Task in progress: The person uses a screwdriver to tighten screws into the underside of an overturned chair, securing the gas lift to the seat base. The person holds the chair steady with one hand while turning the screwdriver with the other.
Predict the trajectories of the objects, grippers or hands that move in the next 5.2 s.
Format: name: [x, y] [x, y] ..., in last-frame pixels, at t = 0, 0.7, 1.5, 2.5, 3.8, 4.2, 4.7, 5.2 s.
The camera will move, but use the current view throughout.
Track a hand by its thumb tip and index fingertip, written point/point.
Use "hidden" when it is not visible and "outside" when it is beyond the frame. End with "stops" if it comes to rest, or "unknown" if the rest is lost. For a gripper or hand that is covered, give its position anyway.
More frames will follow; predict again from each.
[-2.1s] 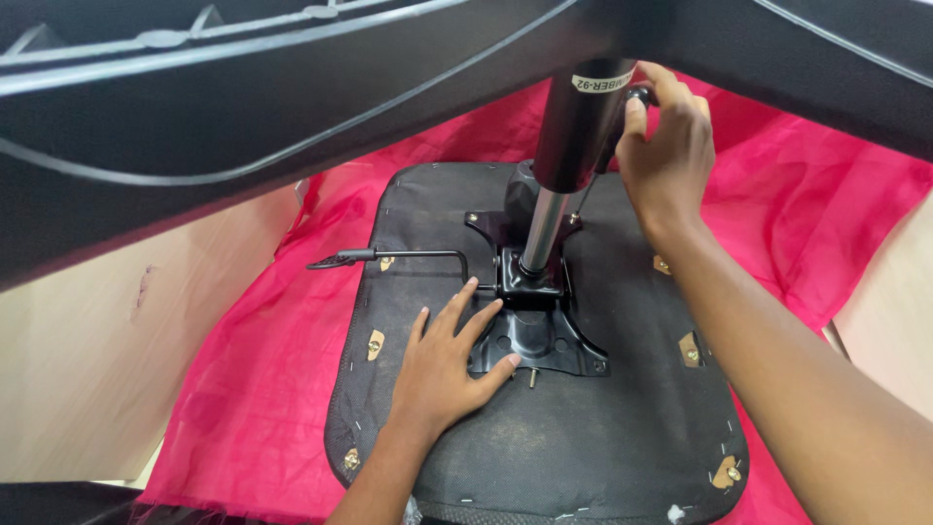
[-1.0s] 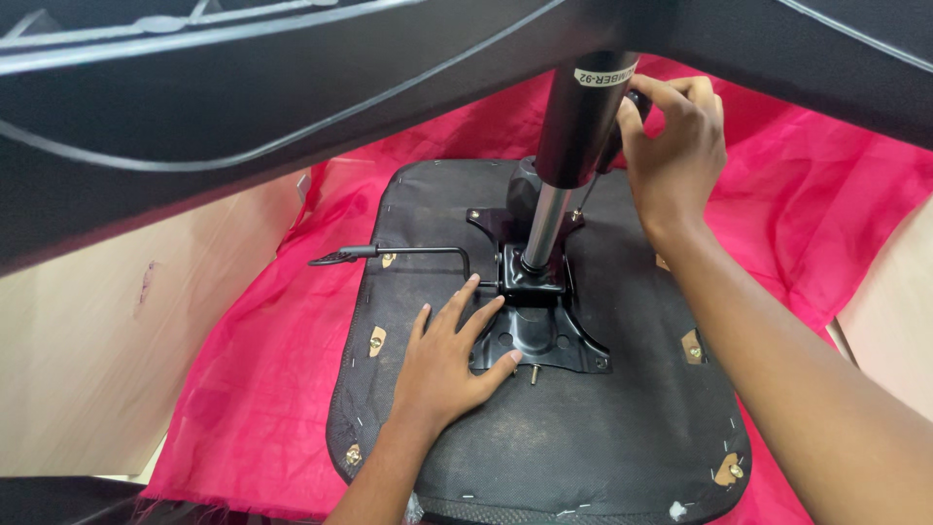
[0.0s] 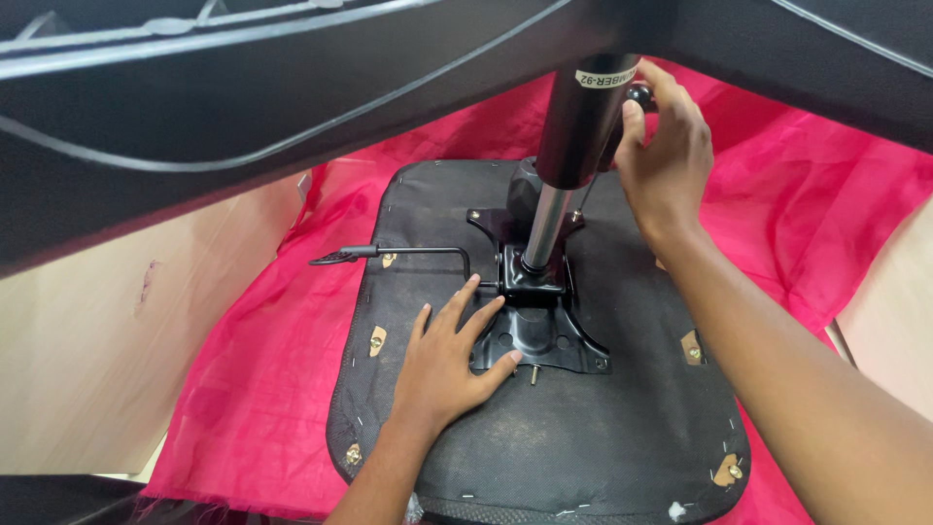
right hand: [632, 101]/[644, 64] [628, 113]/[638, 84] [637, 98]/[638, 68] [631, 109]/[644, 76] [626, 108]/[641, 78] [631, 97]/[640, 65] stops

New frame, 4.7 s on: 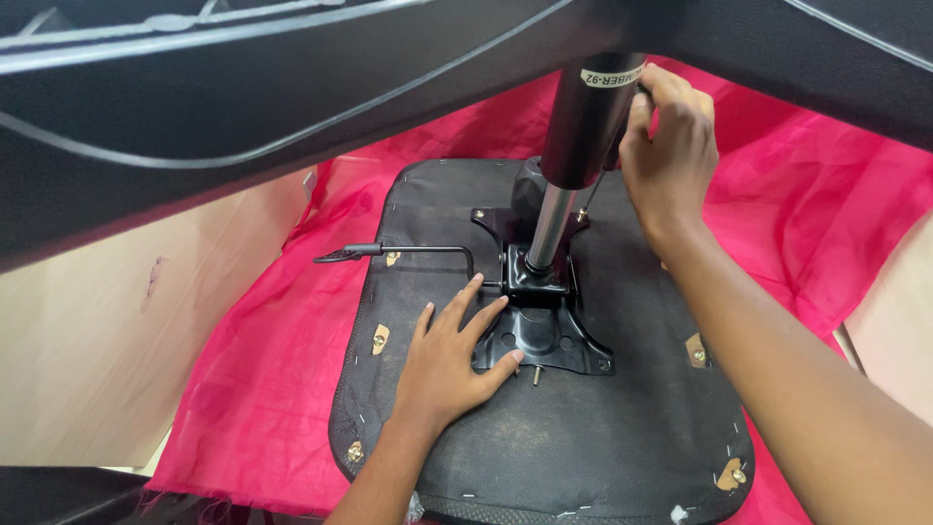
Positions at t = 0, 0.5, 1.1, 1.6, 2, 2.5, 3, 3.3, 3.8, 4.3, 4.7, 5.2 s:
right hand: [646, 98]/[642, 73] [642, 94]/[642, 70] [631, 109]/[641, 87] [631, 109]/[642, 85] [632, 116]/[645, 87] [632, 113]/[644, 89] [632, 106]/[644, 73] [640, 104]/[644, 68] [635, 103]/[646, 70] [627, 111]/[645, 81] stops

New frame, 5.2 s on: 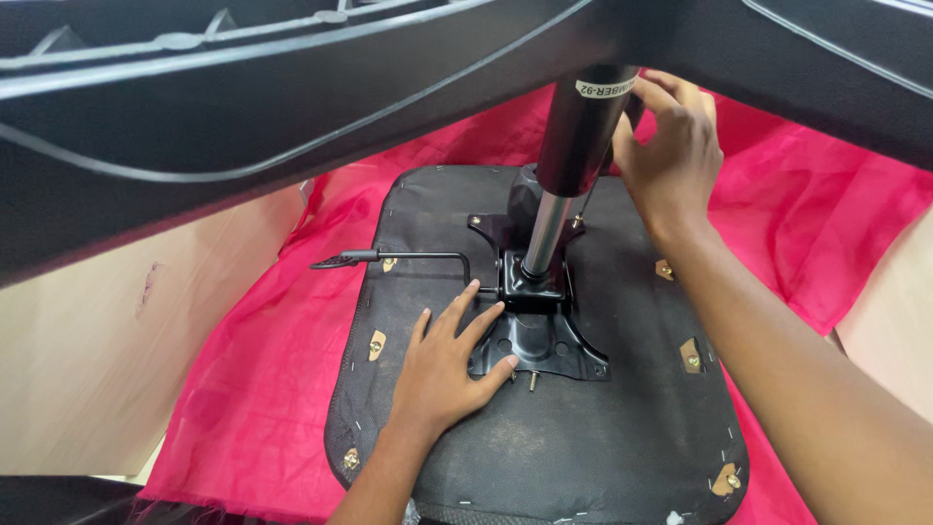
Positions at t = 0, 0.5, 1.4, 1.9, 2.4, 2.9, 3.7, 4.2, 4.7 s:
right hand: [624, 116]/[633, 89] [617, 124]/[633, 94] [624, 130]/[641, 96] [626, 125]/[642, 93] [628, 118]/[641, 87] [624, 115]/[639, 80] [628, 129]/[645, 97] [630, 128]/[658, 98] [633, 118]/[651, 92]

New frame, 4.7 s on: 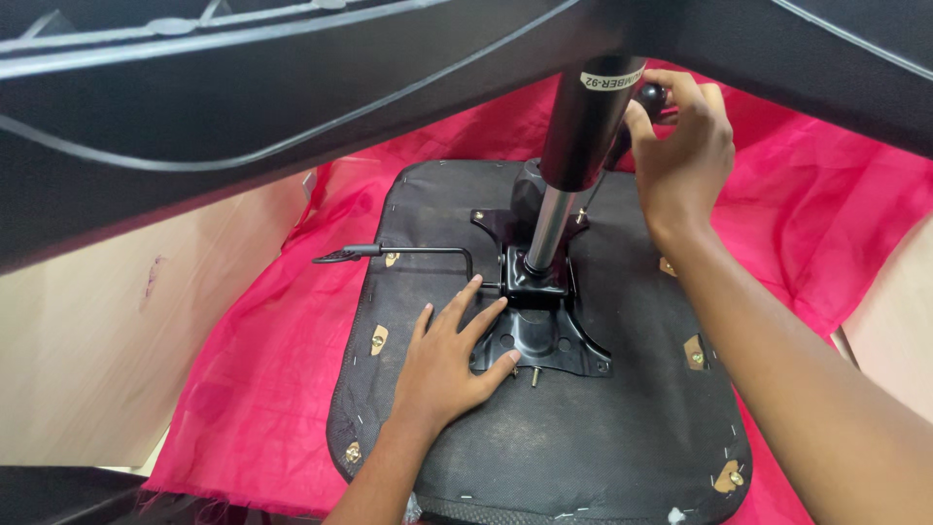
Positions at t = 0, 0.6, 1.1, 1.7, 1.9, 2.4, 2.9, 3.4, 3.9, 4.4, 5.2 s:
left hand: [517, 361]/[501, 300] [516, 359]/[500, 300] [516, 360]/[500, 301] [507, 347]/[501, 301] [498, 339]/[501, 301] stops
right hand: [637, 112]/[655, 85] [647, 96]/[670, 58] [640, 104]/[648, 69] [634, 116]/[649, 91] [643, 100]/[664, 62] [643, 105]/[654, 64] [633, 108]/[647, 77] [633, 112]/[659, 83] [633, 113]/[659, 82] [635, 114]/[659, 86] [636, 109]/[649, 83]

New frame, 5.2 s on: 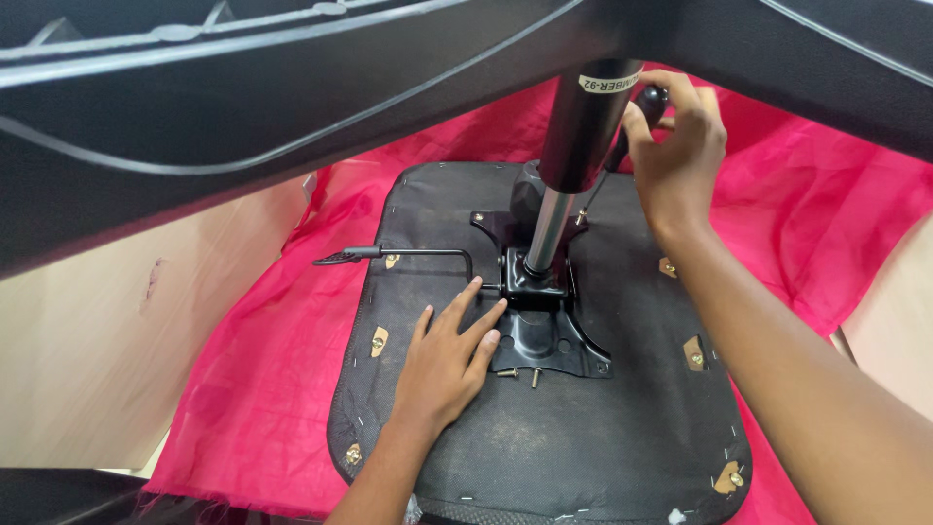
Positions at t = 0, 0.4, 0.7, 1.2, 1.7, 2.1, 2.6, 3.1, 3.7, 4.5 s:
black-handled screwdriver: [620, 149] [619, 146] [618, 148] [633, 171] [642, 200] [663, 235] [656, 299] [650, 314] [549, 303] [455, 344]
brass screw: [580, 217] [581, 216] [580, 215] [575, 213] [577, 214] [593, 197] stops
left hand: [495, 337]/[503, 304] [495, 336]/[503, 303] [493, 337]/[503, 304] [493, 337]/[501, 304] [495, 338]/[501, 304] [496, 341]/[501, 304] [500, 346]/[485, 296] [557, 359]/[543, 324] [550, 292]/[561, 296] [461, 310]/[469, 327]
right hand: [636, 111]/[649, 85] [635, 107]/[650, 85] [648, 103]/[644, 74] [671, 132]/[672, 118] [663, 197]/[673, 182] [689, 235]/[699, 224] [722, 297]/[728, 290] [717, 322]/[724, 311] [644, 297]/[622, 294] [585, 217]/[588, 197]

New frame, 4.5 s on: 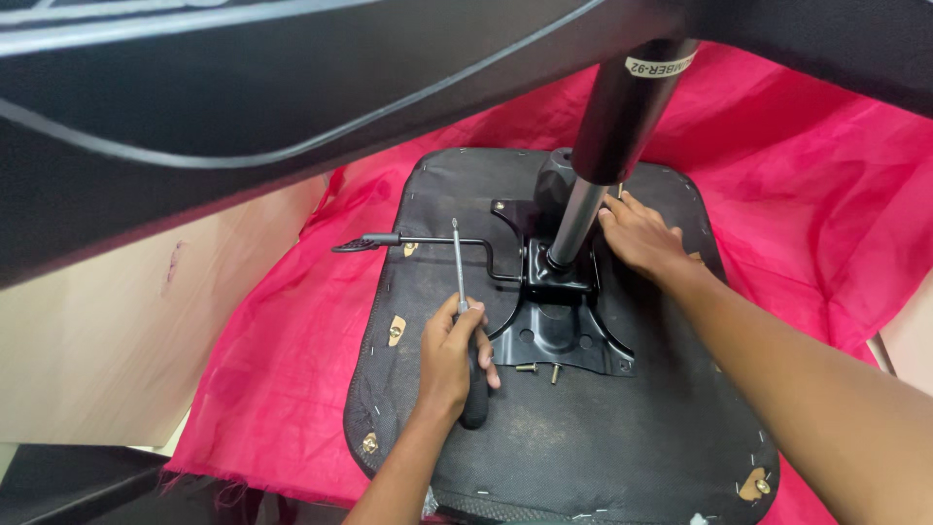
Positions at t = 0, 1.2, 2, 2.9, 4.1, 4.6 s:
black-handled screwdriver: [468, 338] [469, 339] [466, 338] [464, 346] [446, 193] [459, 167]
brass screw: [620, 190] [641, 213] [646, 262] [553, 395] stops
left hand: [475, 304]/[483, 322] [477, 305]/[483, 324] [474, 308]/[483, 323] [447, 307]/[473, 316] [472, 190]/[439, 172] [482, 161]/[442, 149]
right hand: [604, 212]/[607, 192] [639, 227]/[647, 229] [659, 284]/[665, 279] [542, 419]/[549, 384] [567, 282]/[575, 264] [549, 337]/[560, 310]

